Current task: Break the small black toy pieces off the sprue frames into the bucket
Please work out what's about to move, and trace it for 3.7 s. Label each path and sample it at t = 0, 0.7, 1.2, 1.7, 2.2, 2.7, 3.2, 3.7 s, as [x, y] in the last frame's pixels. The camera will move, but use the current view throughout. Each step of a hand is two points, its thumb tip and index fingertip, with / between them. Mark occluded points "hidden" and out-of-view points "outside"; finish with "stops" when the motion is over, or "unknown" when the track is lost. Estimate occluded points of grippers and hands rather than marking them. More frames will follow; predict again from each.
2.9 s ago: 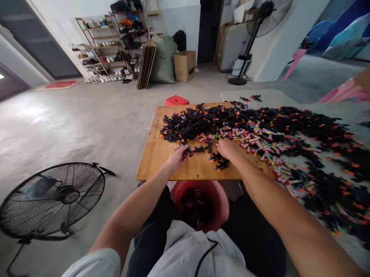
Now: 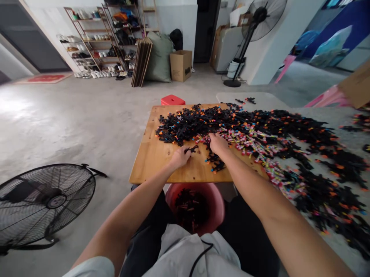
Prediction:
small black toy gun: [191, 150] [191, 152] [194, 158] [193, 163] [194, 164] [196, 165] [196, 170] hidden
small pink patterned tube: hidden [201, 148] [205, 155] [205, 158] [205, 160] [205, 163] [204, 169] hidden
left hand: [193, 153]/[192, 154] [195, 155]/[194, 153] [200, 156]/[202, 156] [200, 161]/[202, 162] [201, 160]/[201, 165] [204, 168]/[202, 169] [202, 172]/[195, 178] [202, 169]/[200, 173]
right hand: [212, 141]/[208, 136] [203, 150]/[199, 149] [206, 156]/[201, 155] [207, 159]/[203, 157] [206, 161]/[203, 159] [205, 163]/[202, 162] [204, 170]/[200, 169] [212, 144]/[207, 143]

